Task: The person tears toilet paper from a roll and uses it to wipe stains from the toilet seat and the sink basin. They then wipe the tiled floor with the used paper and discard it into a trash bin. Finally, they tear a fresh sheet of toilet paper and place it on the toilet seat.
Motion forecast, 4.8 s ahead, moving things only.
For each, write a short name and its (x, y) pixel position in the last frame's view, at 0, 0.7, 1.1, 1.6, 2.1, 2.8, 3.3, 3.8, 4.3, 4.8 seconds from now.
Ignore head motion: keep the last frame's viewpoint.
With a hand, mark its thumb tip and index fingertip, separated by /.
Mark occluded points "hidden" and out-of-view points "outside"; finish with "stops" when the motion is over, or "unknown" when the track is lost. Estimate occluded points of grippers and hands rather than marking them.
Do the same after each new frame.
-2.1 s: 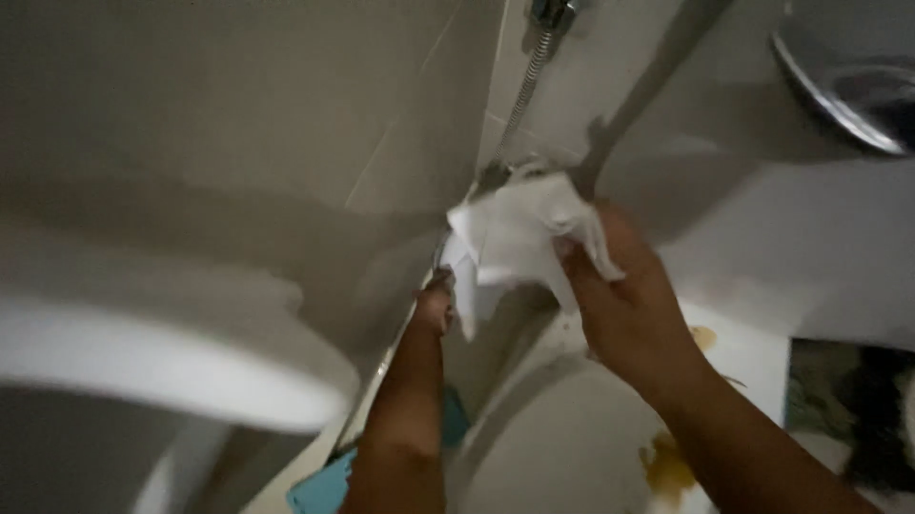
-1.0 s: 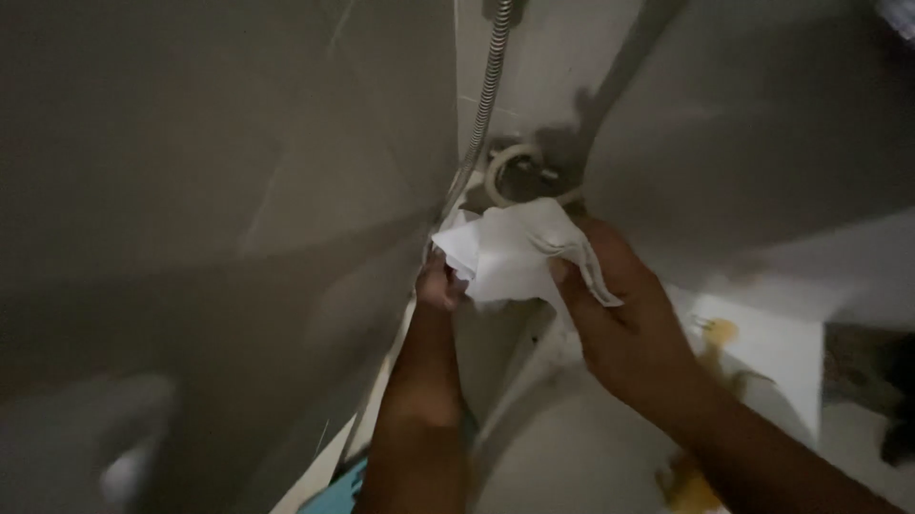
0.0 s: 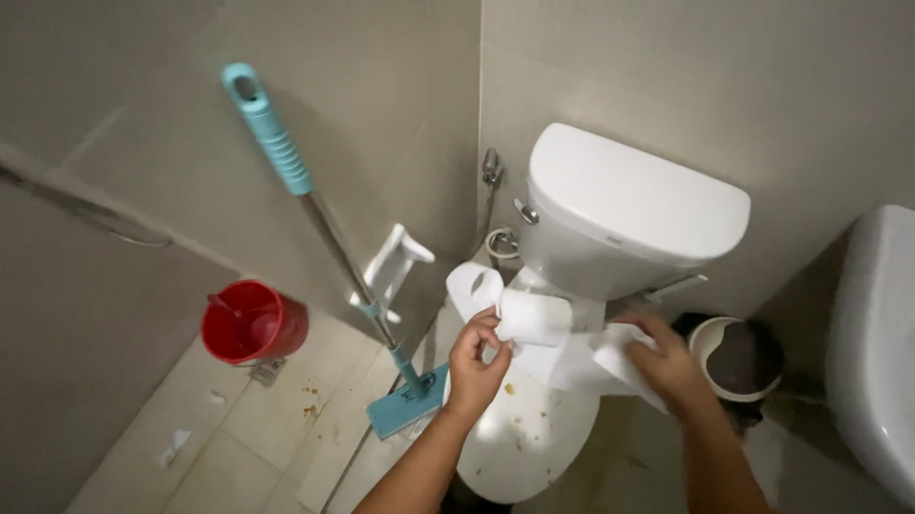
white toilet paper roll: (533, 317) (549, 451) outside outside outside outside outside (564, 461) (662, 491) (667, 475)
folded wad of toilet paper: (618, 360) outside outside outside outside outside outside outside outside outside
left hand: (510, 347)/(493, 349) (468, 503)/(434, 457) outside outside/(398, 504) outside outside outside outside/(581, 500) outside/(624, 505) outside/(629, 490)
right hand: (629, 347)/(620, 322) (601, 480)/(597, 444) outside outside outside outside outside outside outside outside

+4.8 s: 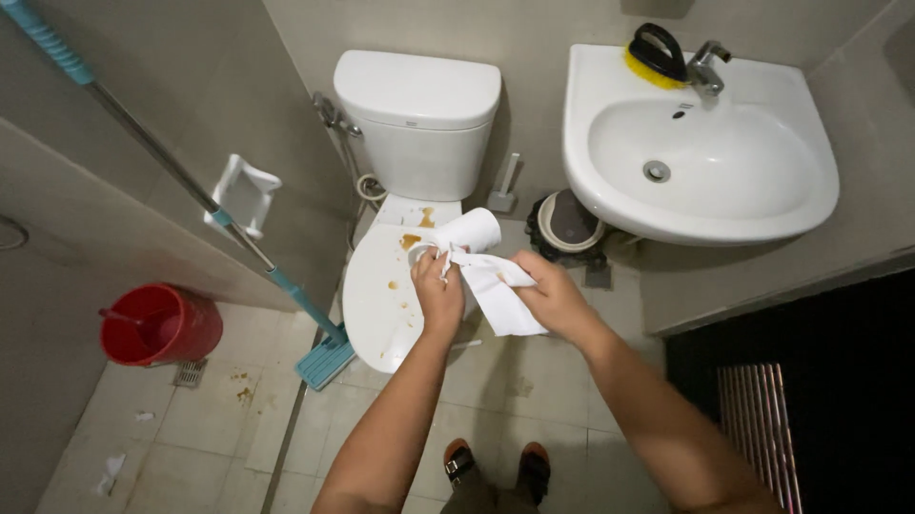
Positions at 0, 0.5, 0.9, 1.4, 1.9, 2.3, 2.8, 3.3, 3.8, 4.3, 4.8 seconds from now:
white toilet paper roll: (469, 233) (471, 235) (506, 212) (584, 150) (562, 139) (552, 178) (531, 212) (478, 275) (438, 284) (396, 346) (388, 278)
folded wad of toilet paper: (503, 296) (567, 283) (625, 294) (707, 159) (647, 162) (639, 162) (655, 145) hidden hidden hidden hidden
long crumpled toilet paper strip: hidden hidden hidden hidden hidden hidden hidden hidden (378, 405) (356, 417) (354, 427)
left hand: (452, 267)/(450, 253) (455, 263)/(460, 246) (481, 230)/(489, 223) (564, 173)/(567, 166) (559, 163)/(547, 164) (547, 199)/(544, 199) (524, 249)/(524, 237) (471, 331)/(479, 303) (354, 424)/(353, 405) (349, 403)/(329, 387) (335, 455)/(337, 441)
right hand: (508, 283)/(504, 275) (580, 269)/(584, 253) (640, 294)/(652, 273) (718, 154)/(727, 142) (654, 155)/(657, 151) (641, 148)/(652, 119) (571, 198)/(568, 194) (495, 266)/(494, 259) (450, 263)/(438, 265) (405, 318)/(400, 322) (406, 257)/(400, 257)

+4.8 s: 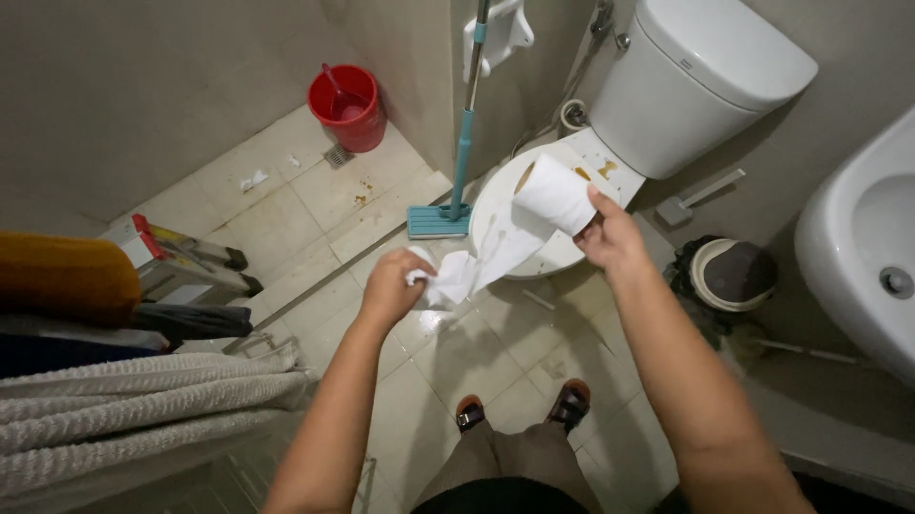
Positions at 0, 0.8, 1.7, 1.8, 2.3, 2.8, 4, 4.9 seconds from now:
white toilet paper roll: (558, 194) (543, 210) (536, 228) (550, 236) (550, 246) (552, 247) (584, 266) (656, 301)
long crumpled toilet paper strip: (450, 276) (459, 253) (482, 285) (479, 278) (502, 253) (495, 280) (514, 250) (512, 252)
left hand: (422, 282)/(432, 274) (444, 235)/(443, 192) (477, 239)/(486, 220) (476, 227)/(483, 211) (493, 243)/(502, 184) (484, 235)/(498, 209) (487, 245)/(511, 214) (529, 222)/(526, 214)
right hand: (592, 189)/(580, 187) (555, 161)/(550, 165) (547, 189)/(551, 198) (560, 200)/(567, 207) (557, 212)/(553, 220) (565, 230)/(562, 225) (590, 244)/(589, 238) (675, 293)/(677, 285)

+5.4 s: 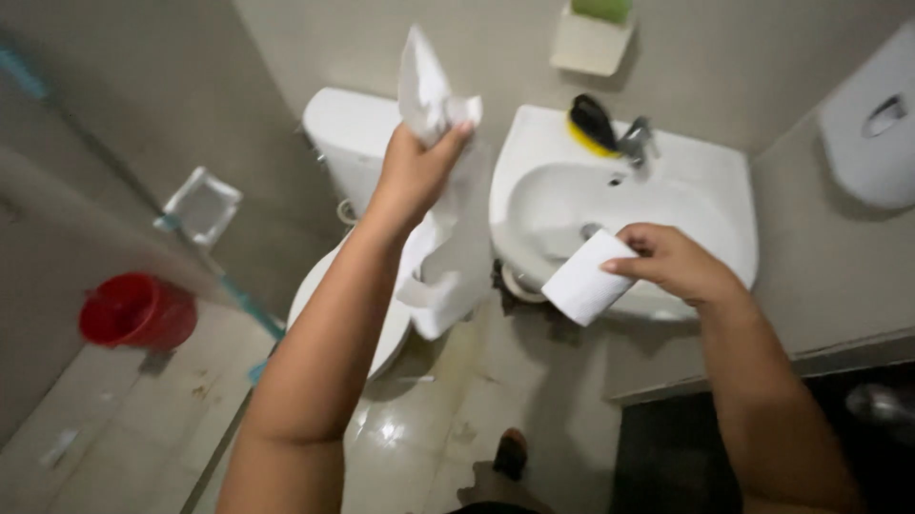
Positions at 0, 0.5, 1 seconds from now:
white toilet paper roll: (589, 277) (718, 197) (651, 195)
long crumpled toilet paper strip: (443, 200) (607, 148) (564, 224)
left hand: (467, 129)/(460, 137) (630, 114)/(605, 89) (546, 218)/(548, 209)
right hand: (607, 270)/(607, 259) (737, 184)/(737, 181) (663, 181)/(663, 179)

